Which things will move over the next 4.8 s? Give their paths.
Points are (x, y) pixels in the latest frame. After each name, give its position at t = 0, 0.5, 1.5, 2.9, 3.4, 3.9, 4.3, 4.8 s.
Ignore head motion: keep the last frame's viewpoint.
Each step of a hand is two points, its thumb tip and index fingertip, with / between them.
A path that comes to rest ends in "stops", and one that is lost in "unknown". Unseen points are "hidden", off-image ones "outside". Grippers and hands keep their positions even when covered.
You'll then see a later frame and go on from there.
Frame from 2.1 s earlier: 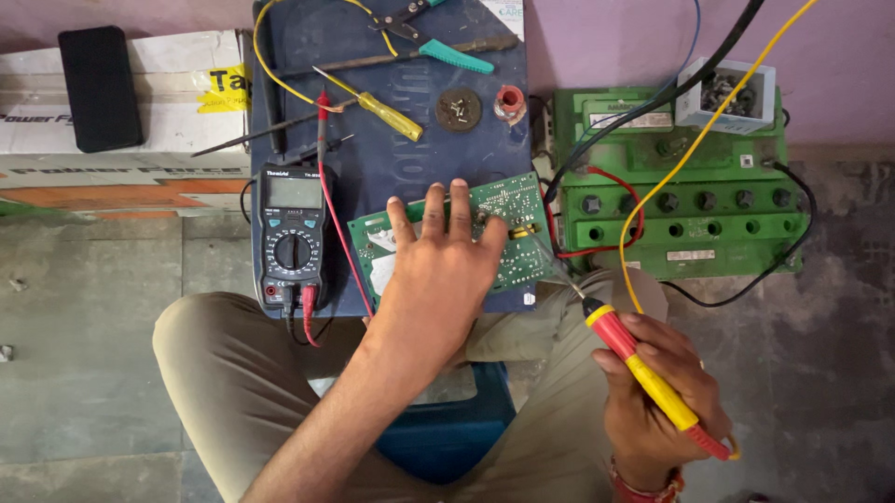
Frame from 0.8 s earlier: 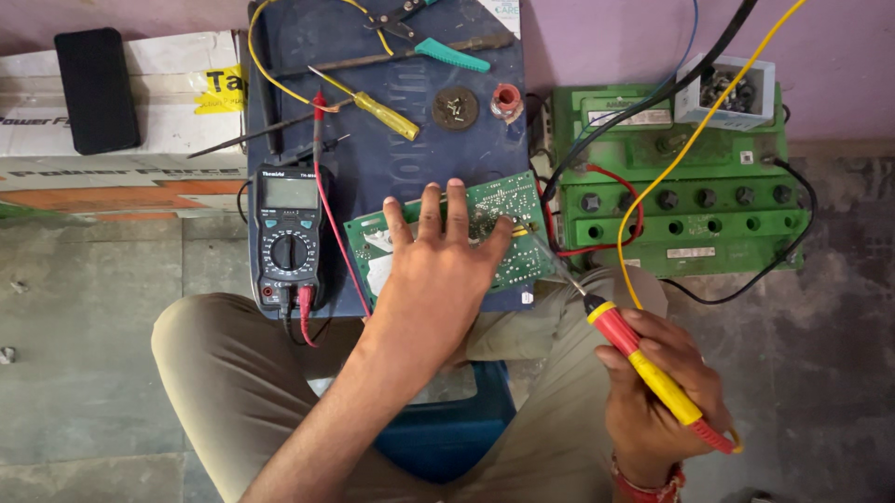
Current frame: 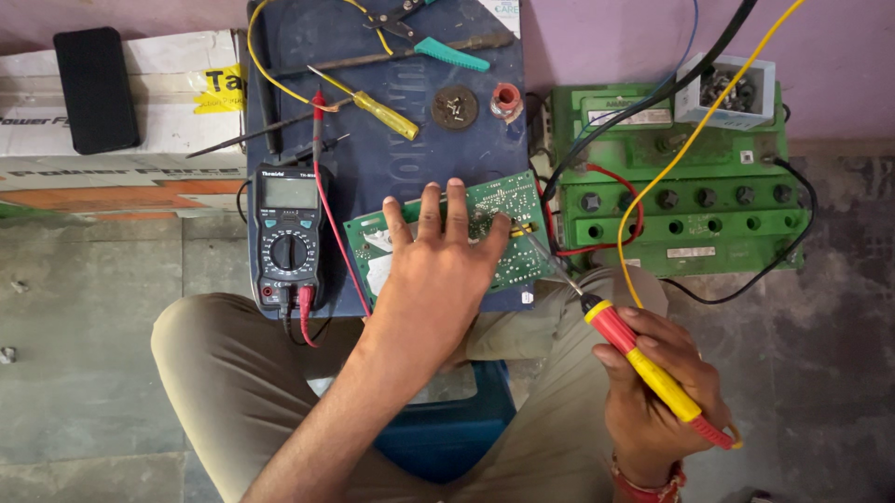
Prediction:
red and yellow soldering iron: (624, 345) (626, 342) (679, 230) (607, 191) stops
left hand: (465, 264)/(495, 211) (463, 267)/(486, 213) (459, 273)/(474, 218) (465, 298)/(480, 217) (463, 295)/(478, 218) (464, 296)/(478, 220) (461, 290)/(476, 221) (461, 286)/(477, 220)
right hand: (602, 346)/(652, 341) (602, 340)/(654, 335) (704, 235)/(700, 229) (628, 183)/(613, 181) stops

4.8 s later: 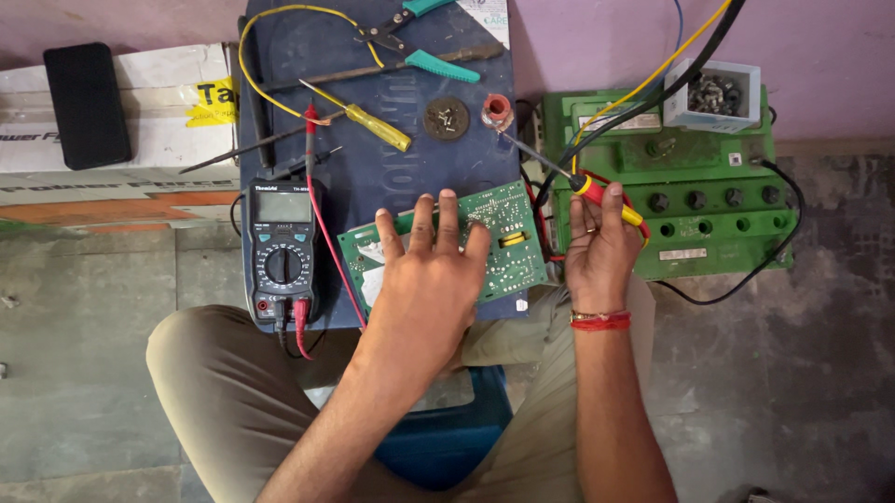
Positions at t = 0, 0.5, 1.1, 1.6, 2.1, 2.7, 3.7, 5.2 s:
red and yellow soldering iron: (598, 194) (604, 196) (661, 329) (648, 328) (643, 324) (645, 315) (643, 320) (648, 335)
right hand: (619, 184)/(601, 183) (629, 186)/(609, 184) (670, 333)/(680, 332) (654, 330)/(672, 331) (649, 325)/(664, 325) (662, 316)/(667, 314) (670, 319)/(667, 313) (675, 345)/(672, 337)

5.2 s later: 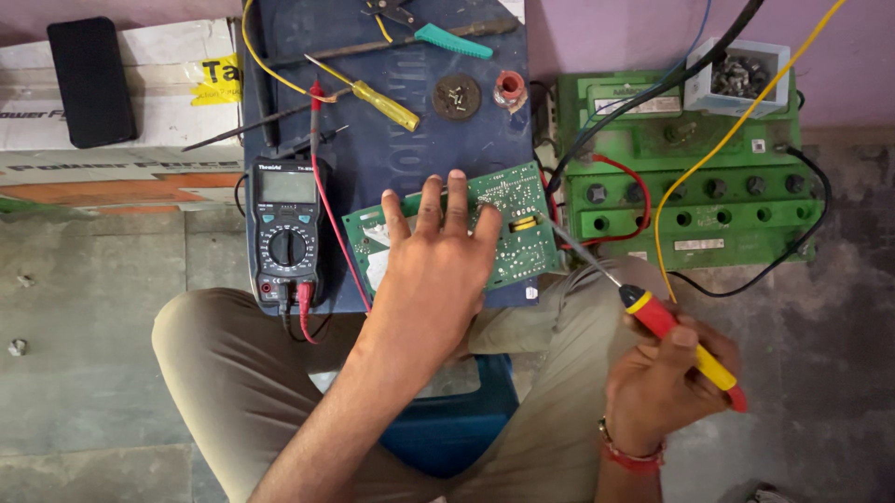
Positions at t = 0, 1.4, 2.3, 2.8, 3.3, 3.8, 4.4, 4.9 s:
red and yellow soldering iron: (661, 323) (649, 318) (651, 317) (655, 318) (651, 315) (649, 315) (633, 353) (590, 364)
right hand: (689, 333)/(686, 326) (674, 320)/(673, 313) (674, 321)/(675, 313) (681, 320)/(679, 313) (674, 318)/(673, 313) (672, 319)/(671, 311) (629, 371)/(665, 363) (575, 372)/(596, 375)

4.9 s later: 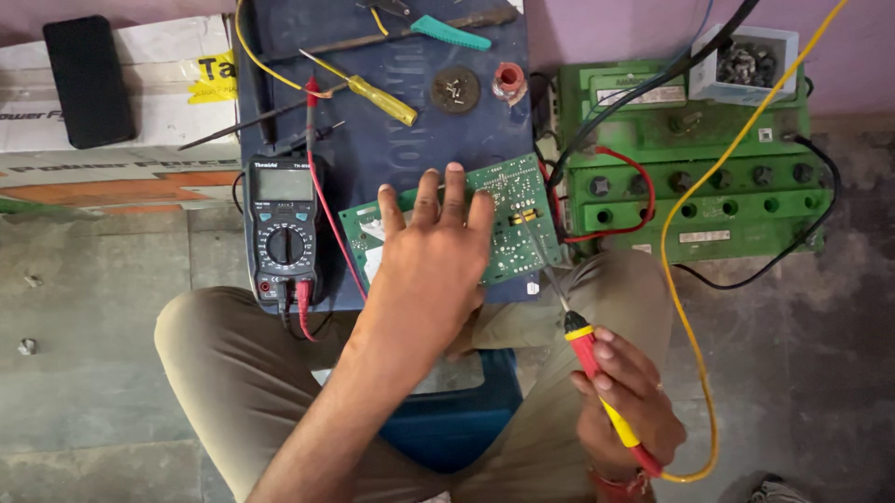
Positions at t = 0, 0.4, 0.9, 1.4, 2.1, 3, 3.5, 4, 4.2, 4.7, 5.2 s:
red and yellow soldering iron: (592, 361) (583, 360) (577, 357) (574, 357) (598, 360) (632, 337) (629, 332) (634, 340) (642, 334) (640, 329) (637, 327)
right hand: (576, 368)/(598, 372) (562, 371)/(586, 372) (560, 364)/(582, 371) (567, 360)/(577, 376) (590, 373)/(613, 377) (629, 353)/(667, 349) (624, 350)/(664, 343) (630, 354)/(667, 352) (645, 350)/(676, 346) (639, 346)/(674, 340) (637, 342)/(670, 338)

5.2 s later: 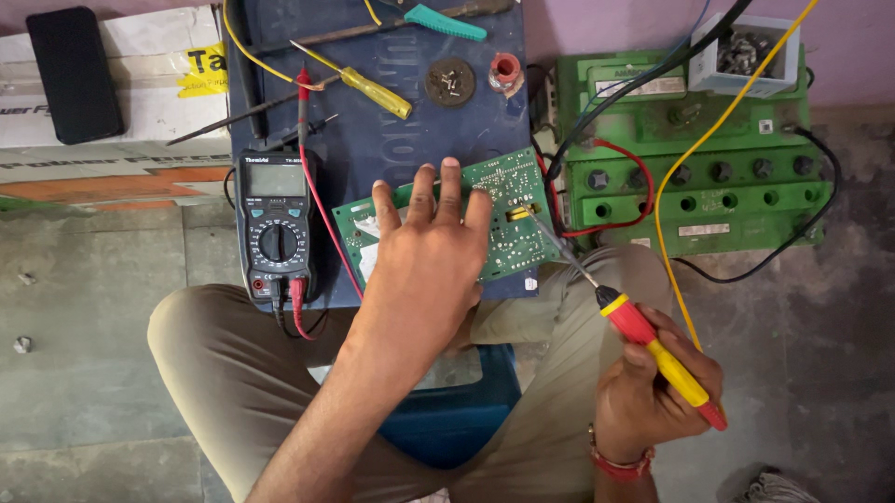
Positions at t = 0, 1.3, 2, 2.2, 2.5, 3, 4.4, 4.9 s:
red and yellow soldering iron: (636, 327) (632, 327) (591, 345) (587, 346) (599, 350) (600, 344) (667, 308) (664, 307)
left hand: (460, 279)/(469, 199) (462, 282)/(469, 198) (460, 281)/(469, 197) (460, 284)/(468, 198) (459, 283)/(468, 200) (460, 280)/(469, 196) (465, 243)/(496, 190) (464, 256)/(503, 197)
right hand: (636, 342)/(670, 338) (631, 349)/(665, 339) (574, 353)/(613, 351) (564, 358)/(607, 359) (581, 361)/(623, 360) (581, 360)/(625, 350) (670, 326)/(707, 320) (668, 323)/(698, 321)

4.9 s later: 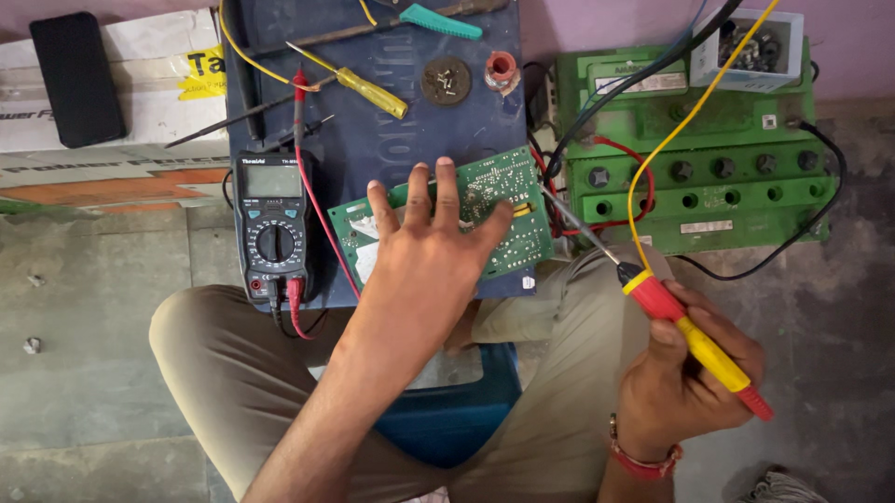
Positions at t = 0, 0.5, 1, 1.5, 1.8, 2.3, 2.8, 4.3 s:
red and yellow soldering iron: (663, 306) (644, 319) (635, 321) (631, 324) (625, 325) (619, 325) (622, 321) (650, 320)
left hand: (462, 256)/(500, 196) (454, 246)/(466, 199) (453, 262)/(465, 194) (456, 273)/(463, 197) (454, 268)/(462, 198) (455, 269)/(463, 198) (455, 270)/(463, 197) (463, 285)/(464, 174)
right hand: (666, 322)/(698, 320) (647, 334)/(685, 330) (631, 333)/(669, 335) (625, 340)/(669, 333) (620, 339)/(663, 337) (613, 337)/(646, 338) (620, 337)/(660, 337) (658, 337)/(693, 332)

